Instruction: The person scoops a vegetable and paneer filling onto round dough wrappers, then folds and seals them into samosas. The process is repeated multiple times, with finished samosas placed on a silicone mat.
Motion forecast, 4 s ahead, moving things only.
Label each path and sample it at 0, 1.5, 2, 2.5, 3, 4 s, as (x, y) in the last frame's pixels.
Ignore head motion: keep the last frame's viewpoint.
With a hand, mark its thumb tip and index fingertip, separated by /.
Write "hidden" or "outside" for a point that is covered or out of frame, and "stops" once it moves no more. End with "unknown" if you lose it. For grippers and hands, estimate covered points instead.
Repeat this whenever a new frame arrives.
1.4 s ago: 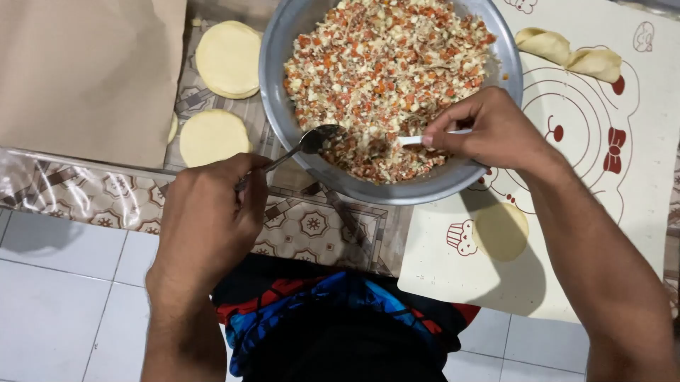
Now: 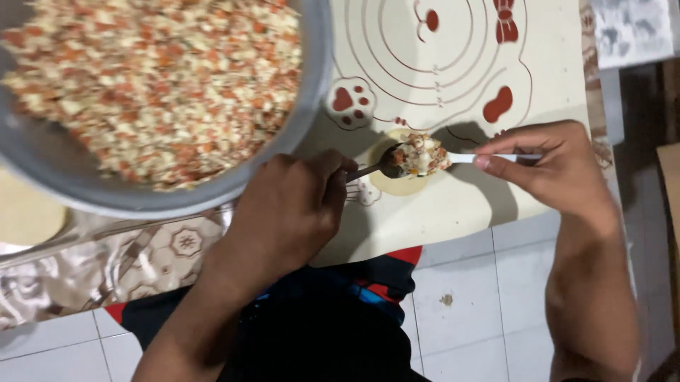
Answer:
metal spoon: (369, 170) (379, 161) (387, 159) (392, 169) stops
white plastic spoon: (467, 158) (441, 173) stops
left hand: (341, 179)/(351, 173) (346, 187)/(360, 175) (356, 200)/(371, 171) (357, 200)/(367, 179) stops
right hand: (478, 164)/(476, 149) (466, 185)/(457, 182) (465, 188)/(457, 182) (465, 190)/(456, 184) (470, 193)/(455, 185) (474, 198)/(454, 185)

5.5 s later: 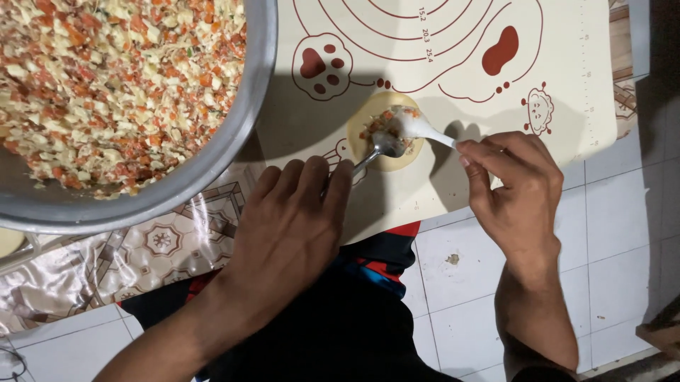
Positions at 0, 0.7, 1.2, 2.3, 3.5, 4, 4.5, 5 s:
metal spoon: (368, 159) (337, 140) (344, 141) (332, 152) (316, 161) (334, 164) (344, 161) (334, 148)
white plastic spoon: (439, 137) (481, 162) (468, 168) (476, 153) (462, 144) (439, 149) (430, 154) (438, 170)
left hand: (330, 197)/(344, 166) (314, 183)/(316, 158) (325, 181)/(325, 156) (313, 198)/(313, 166) (295, 207)/(301, 175) (309, 207)/(321, 176) (318, 200)/(332, 175) (308, 191)/(318, 162)
right hand: (475, 153)/(460, 146) (514, 176)/(509, 169) (495, 177)/(489, 171) (504, 159)/(495, 156) (492, 169)/(483, 152) (468, 177)/(457, 156) (457, 178)/(442, 163) (468, 193)/(462, 180)

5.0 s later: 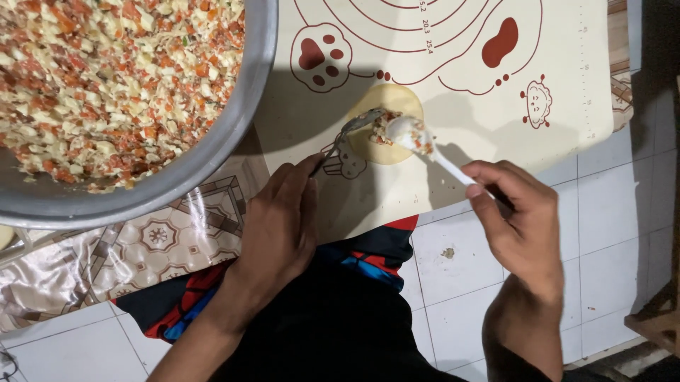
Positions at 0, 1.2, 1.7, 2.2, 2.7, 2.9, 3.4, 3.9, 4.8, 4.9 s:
metal spoon: (338, 139) (344, 132) (356, 120) (369, 131) (359, 123) (356, 114) (354, 111) outside outside outside
white plastic spoon: (442, 161) (445, 159) (441, 154) (463, 151) (447, 153) (481, 136) (514, 104) (189, 78) (171, 132) (167, 134)
left hand: (312, 183)/(321, 153) (316, 179)/(325, 151) (334, 167)/(343, 139) (342, 175)/(344, 163) (335, 160)/(347, 130) (329, 157)/(340, 130) (298, 189)/(326, 149) outside outside outside
right hand: (472, 185)/(466, 172) (476, 182)/(468, 167) (474, 176)/(460, 164) (495, 172)/(488, 155) (476, 164)/(468, 151) (510, 154)/(505, 140) (539, 132)/(537, 117) (204, 80)/(197, 65) (170, 127)/(156, 124) (168, 132)/(152, 128)

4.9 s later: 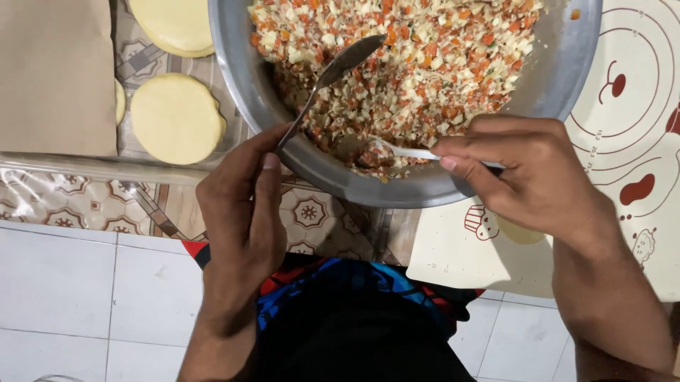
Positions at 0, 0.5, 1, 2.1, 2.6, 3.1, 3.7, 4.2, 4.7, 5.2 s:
metal spoon: (316, 91) (317, 101) (502, 202) (512, 214) (517, 212) (433, 141) (343, 157) stops
white plastic spoon: (411, 153) (439, 131) (572, 224) (566, 245) (568, 243) (615, 221) (469, 138) stops
round dough wrapper: (522, 222) (522, 222) (522, 222) (522, 222) (522, 222) (522, 222) (522, 222) (522, 222) (545, 215) (545, 213)
left hand: (267, 156)/(288, 128) (270, 171)/(292, 141) (454, 247)/(477, 222) (495, 239)/(516, 225) (502, 238)/(516, 225) (425, 207)/(421, 168) (359, 211)/(342, 159) (516, 251)/(522, 239) (565, 188)/(567, 185) (567, 183)/(554, 185)
right hand: (444, 161)/(430, 151) (492, 140)/(478, 121) (602, 247)/(607, 232) (592, 273)/(596, 267) (591, 269)/(593, 262) (645, 263)/(649, 245) (547, 229)/(572, 189) (527, 250)/(539, 243) (526, 240)/(526, 237) (525, 238)/(524, 236)

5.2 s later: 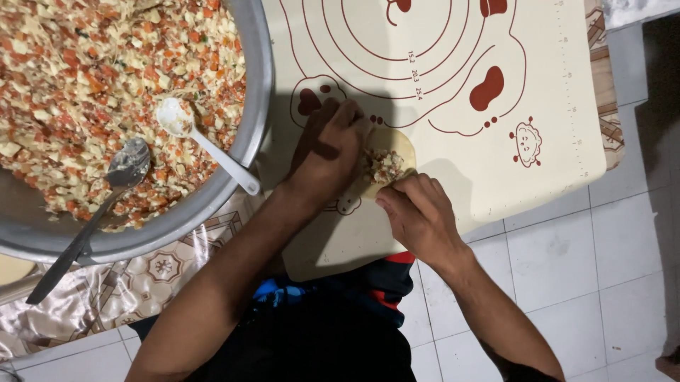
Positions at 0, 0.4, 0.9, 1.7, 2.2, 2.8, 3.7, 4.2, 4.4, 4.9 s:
left hand: (366, 130)/(362, 137) (360, 125)/(357, 133) (356, 130)/(369, 127) (369, 136)/(377, 135) (380, 148)/(380, 149) (382, 143)/(383, 144) (382, 140)/(386, 144) (389, 148)/(391, 147) stops
right hand: (379, 196)/(381, 194) (408, 163)/(402, 157) (394, 136)/(390, 132) (390, 131)/(389, 136) (400, 144)/(387, 143) (391, 198)/(385, 198) (396, 188)/(384, 192) (393, 184)/(387, 189) (393, 177)/(389, 175) (395, 169)/(387, 160)

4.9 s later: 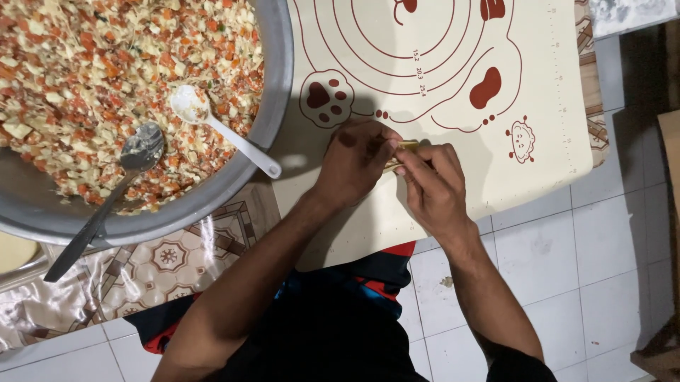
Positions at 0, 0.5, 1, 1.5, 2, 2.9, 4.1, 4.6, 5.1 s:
round dough wrapper: (399, 156) (397, 158) (389, 159) (392, 158) (394, 158) (393, 157) (393, 158) (392, 158) (385, 160)
left hand: (396, 143)/(398, 144) (395, 145)/(397, 145) (401, 168)/(398, 151) (400, 162)/(402, 150) (397, 158)/(394, 149) (393, 159)/(393, 152) (389, 157)/(387, 153) (387, 157)/(389, 154) (387, 162)/(385, 145)

